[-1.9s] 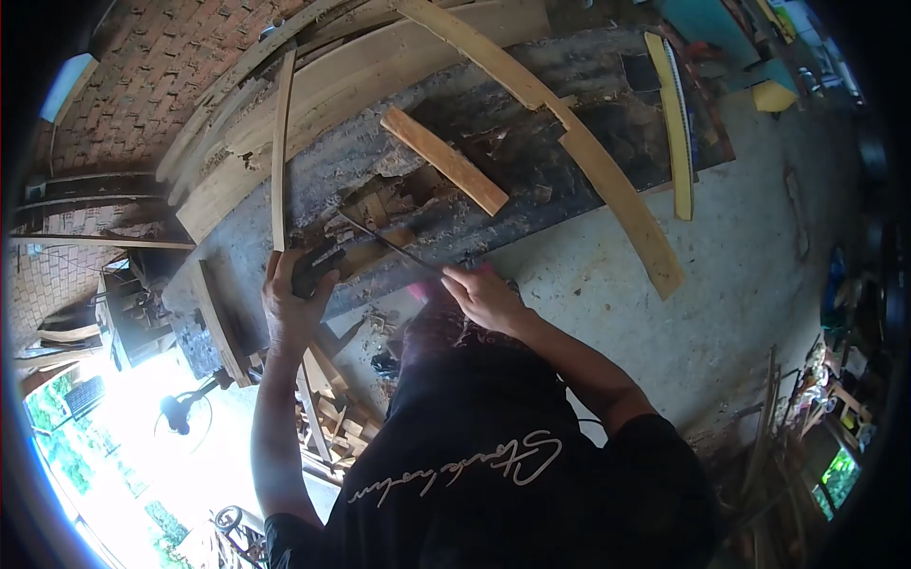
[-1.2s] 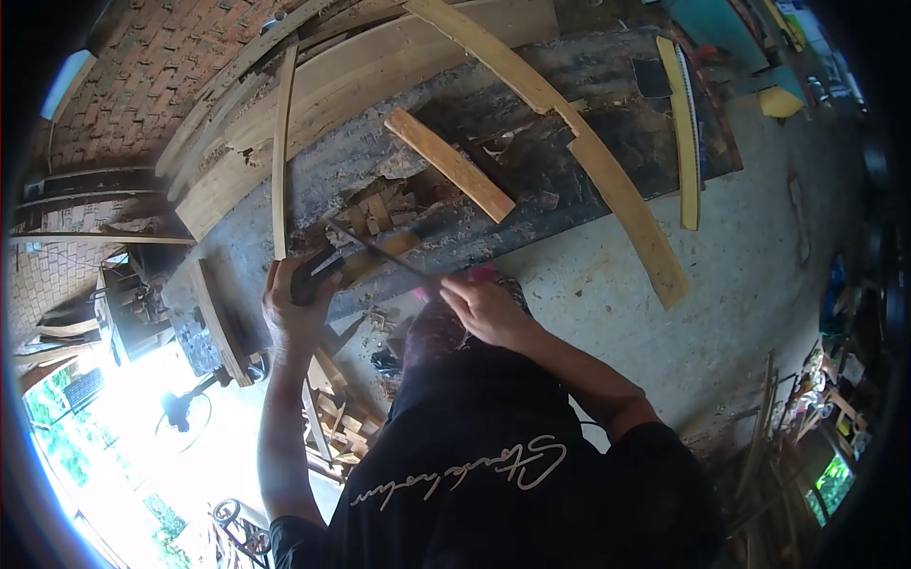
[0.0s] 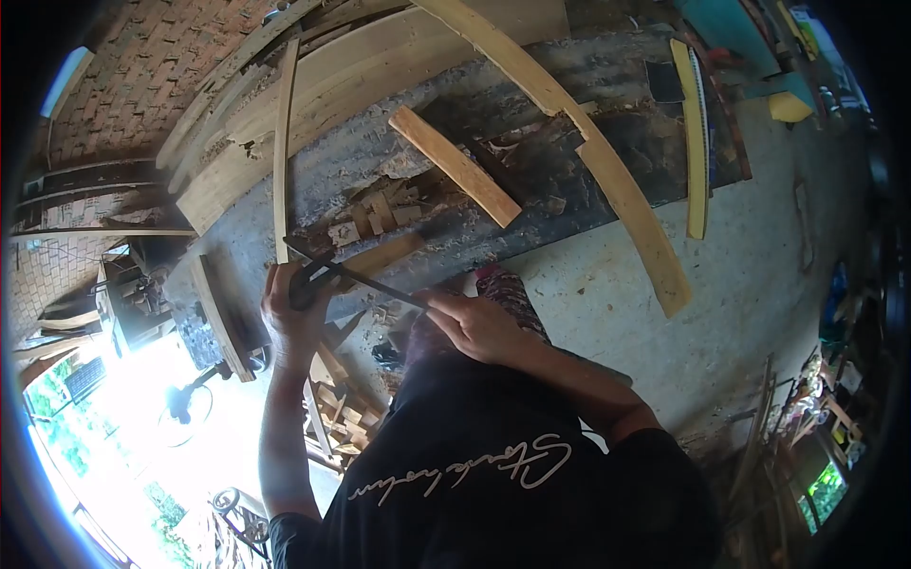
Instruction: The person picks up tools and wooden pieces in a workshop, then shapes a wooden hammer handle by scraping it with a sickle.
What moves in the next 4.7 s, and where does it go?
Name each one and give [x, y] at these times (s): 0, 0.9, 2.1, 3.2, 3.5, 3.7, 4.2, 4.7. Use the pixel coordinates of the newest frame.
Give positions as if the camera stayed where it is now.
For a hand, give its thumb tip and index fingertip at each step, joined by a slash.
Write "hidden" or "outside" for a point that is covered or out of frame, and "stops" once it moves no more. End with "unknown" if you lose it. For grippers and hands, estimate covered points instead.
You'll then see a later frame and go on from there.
claw hammer with wooden handle: [359, 266] [357, 270] [354, 266] [339, 311] [344, 316] [348, 309] [356, 301] [354, 304]
long-handled dark sickle: [399, 296] [395, 301] [464, 267] [385, 329] [442, 296] [423, 307] [397, 305] [455, 285]
left hand: [328, 284]/[305, 268] [329, 289]/[305, 272] [323, 277]/[291, 257] [312, 321]/[302, 316] [326, 333]/[301, 317] [336, 326]/[303, 301] [346, 326]/[311, 301] [342, 321]/[312, 299]
right hand: [431, 318]/[420, 291] [424, 320]/[413, 296] [481, 282]/[480, 271] [418, 354]/[407, 328] [453, 319]/[452, 301] [443, 335]/[437, 313] [443, 333]/[434, 309] [469, 310]/[468, 299]

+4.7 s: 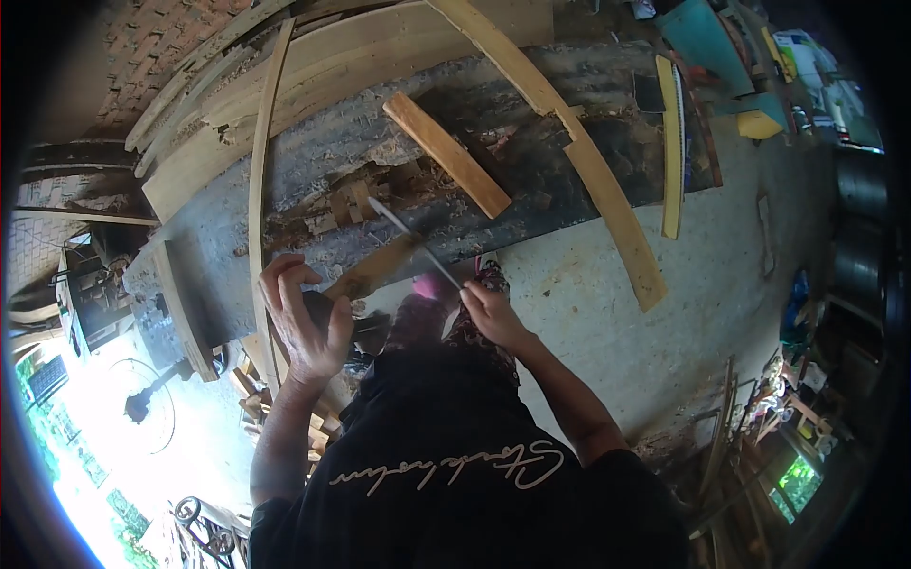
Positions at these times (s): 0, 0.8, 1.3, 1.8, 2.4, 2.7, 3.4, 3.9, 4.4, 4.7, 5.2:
claw hammer with wooden handle: [359, 280] [367, 276] [352, 288] [354, 297] [370, 283] [378, 284] [390, 297] [408, 278] [406, 271] [407, 267] [401, 255]
long-handled dark sickle: [446, 273] [388, 300] [402, 302] [418, 303] [452, 254] [465, 247] [469, 260] [462, 270] [468, 280] [471, 268] [475, 261]
left hand: [344, 299]/[310, 273] [341, 299]/[311, 275] [319, 309]/[295, 289] [321, 315]/[296, 296] [330, 294]/[281, 276] [340, 303]/[268, 271] [348, 314]/[300, 289] [367, 292]/[328, 261] [362, 279]/[332, 249] [361, 270]/[332, 239] [379, 274]/[329, 245]
right hand: [461, 298]/[458, 288] [431, 328]/[417, 301] [434, 326]/[426, 308] [444, 316]/[445, 305] [472, 275]/[473, 271] [483, 265]/[482, 257] [492, 280]/[484, 260] [495, 296]/[488, 280] [505, 298]/[497, 280] [506, 289]/[500, 274] [507, 287]/[500, 271]

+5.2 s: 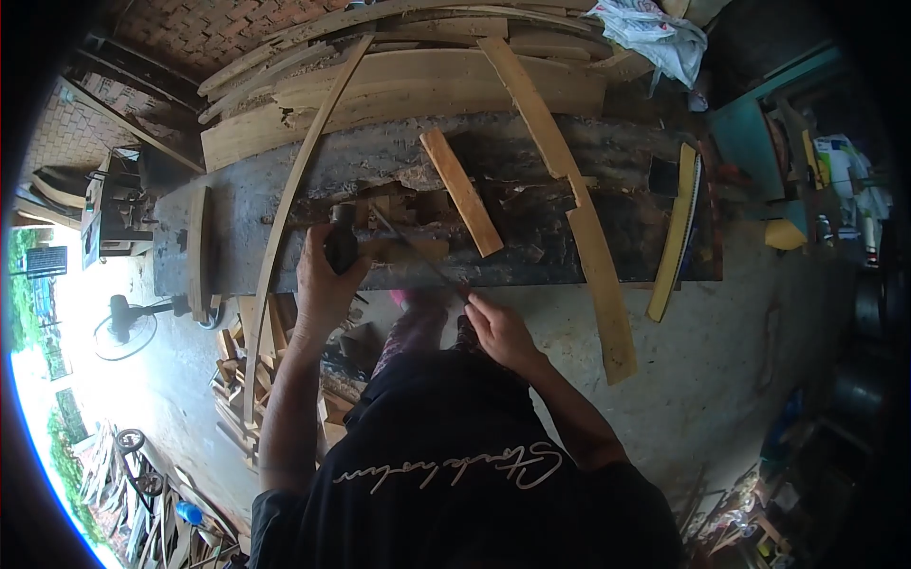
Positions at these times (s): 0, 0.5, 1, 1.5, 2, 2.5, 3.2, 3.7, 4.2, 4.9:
claw hammer with wooden handle: [384, 252] [404, 262] [402, 260] [381, 267] [385, 262] [383, 258] [395, 247] [399, 244] [389, 242] [383, 243]
long-handled dark sickle: [448, 282] [434, 288] [436, 285] [415, 290] [429, 293] [439, 286] [447, 287] [454, 273] [445, 274] [465, 271]
left hand: [362, 261]/[332, 225] [386, 277]/[360, 247] [389, 281]/[364, 256] [362, 274]/[335, 256] [362, 272]/[336, 245] [361, 260]/[328, 224] [375, 247]/[351, 214] [378, 244]/[354, 213] [369, 244]/[345, 211] [366, 249]/[341, 221]
right hand: [469, 311]/[469, 297] [463, 318]/[462, 299] [464, 318]/[460, 302] [449, 321]/[440, 299] [458, 316]/[453, 298] [459, 311]/[454, 293] [469, 317]/[468, 299] [469, 299]/[467, 284] [463, 298]/[463, 289] [478, 294]/[478, 287]

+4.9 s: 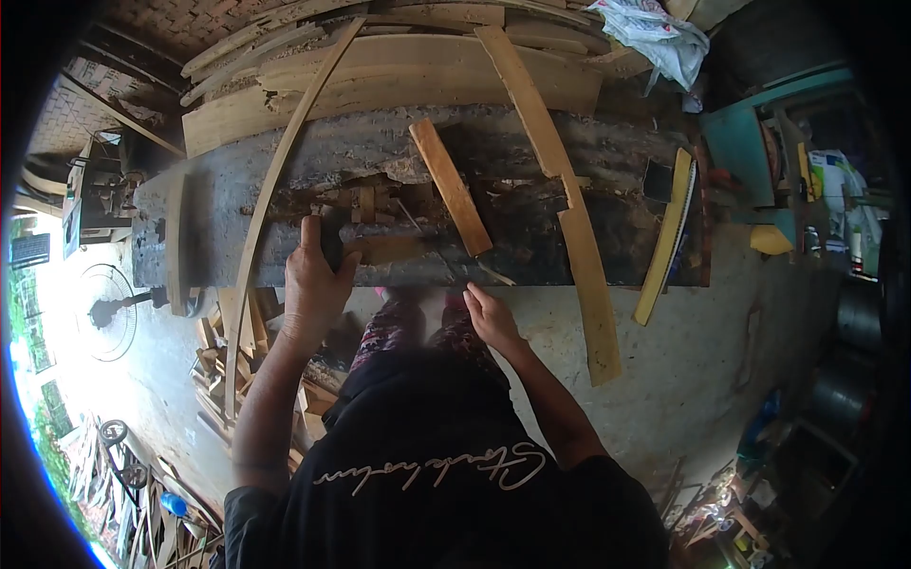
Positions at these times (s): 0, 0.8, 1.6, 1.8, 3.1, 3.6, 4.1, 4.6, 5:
claw hammer with wooden handle: [370, 249] [365, 252] [361, 271] [355, 282] [454, 347] [513, 355] [595, 271] [583, 222] [594, 227]
long-handled dark sickle: [453, 272] [447, 275] [458, 260] [506, 237] [525, 246] stops
left hand: [352, 254]/[325, 225] [344, 256]/[308, 218] [325, 287]/[302, 280] [309, 309]/[300, 303] [477, 401]/[455, 372] [537, 422]/[528, 410] [625, 328]/[630, 320] [632, 269]/[634, 257] [865, 387]/[872, 386]
right hand: [465, 297]/[466, 288] [458, 299]/[460, 290] [475, 297]/[478, 283] [505, 260]/[512, 240] [560, 361]/[564, 357] [602, 423]/[604, 422] [675, 430]/[676, 429] [692, 383]/[693, 382] [762, 284]/[762, 282]

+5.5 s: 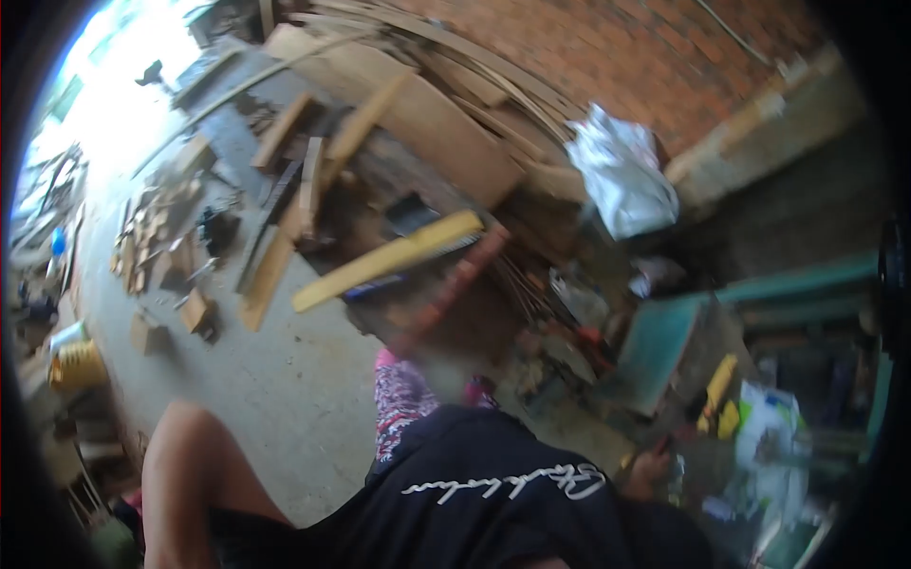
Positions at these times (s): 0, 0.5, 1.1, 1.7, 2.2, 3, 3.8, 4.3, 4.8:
right hand: [657, 450]/[670, 447] [672, 450]/[678, 452] [700, 435]/[704, 434] [692, 430]/[702, 433] [715, 393]/[723, 396] [708, 381]/[712, 384] [706, 384]/[708, 384] [706, 394]/[706, 392] [715, 399]/[715, 396]

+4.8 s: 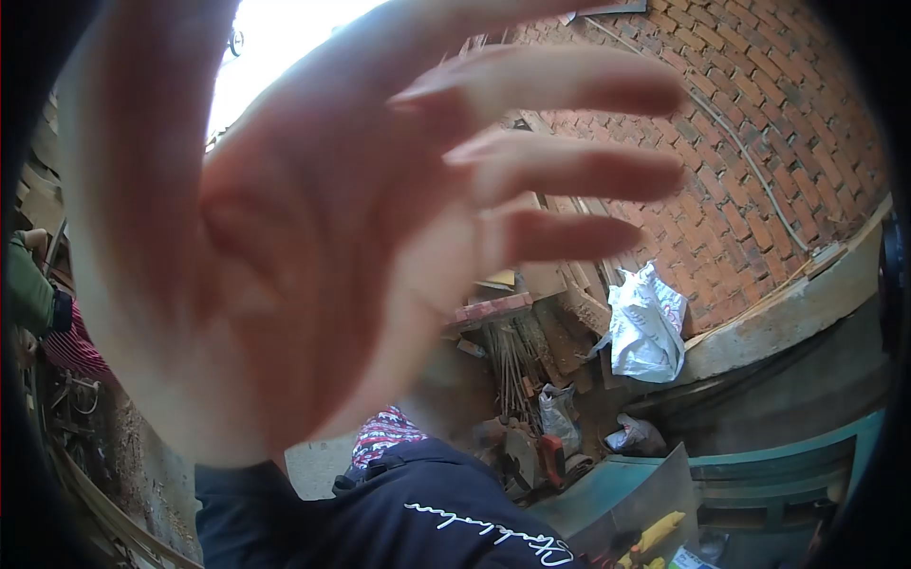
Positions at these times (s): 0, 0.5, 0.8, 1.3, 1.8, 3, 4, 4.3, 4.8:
claw hammer with wooden handle: [410, 192] [410, 192] [410, 192] [410, 192] [410, 192] [410, 192] [417, 187] [428, 172] [395, 104]
right hand: [649, 534]/[650, 533] [645, 562]/[647, 559] [628, 483]/[626, 470] [295, 401]/[263, 407] [132, 203]/[121, 214] [259, 119]/[267, 108] [399, 190]/[414, 192] [409, 168]/[414, 177] [390, 88]/[387, 93]

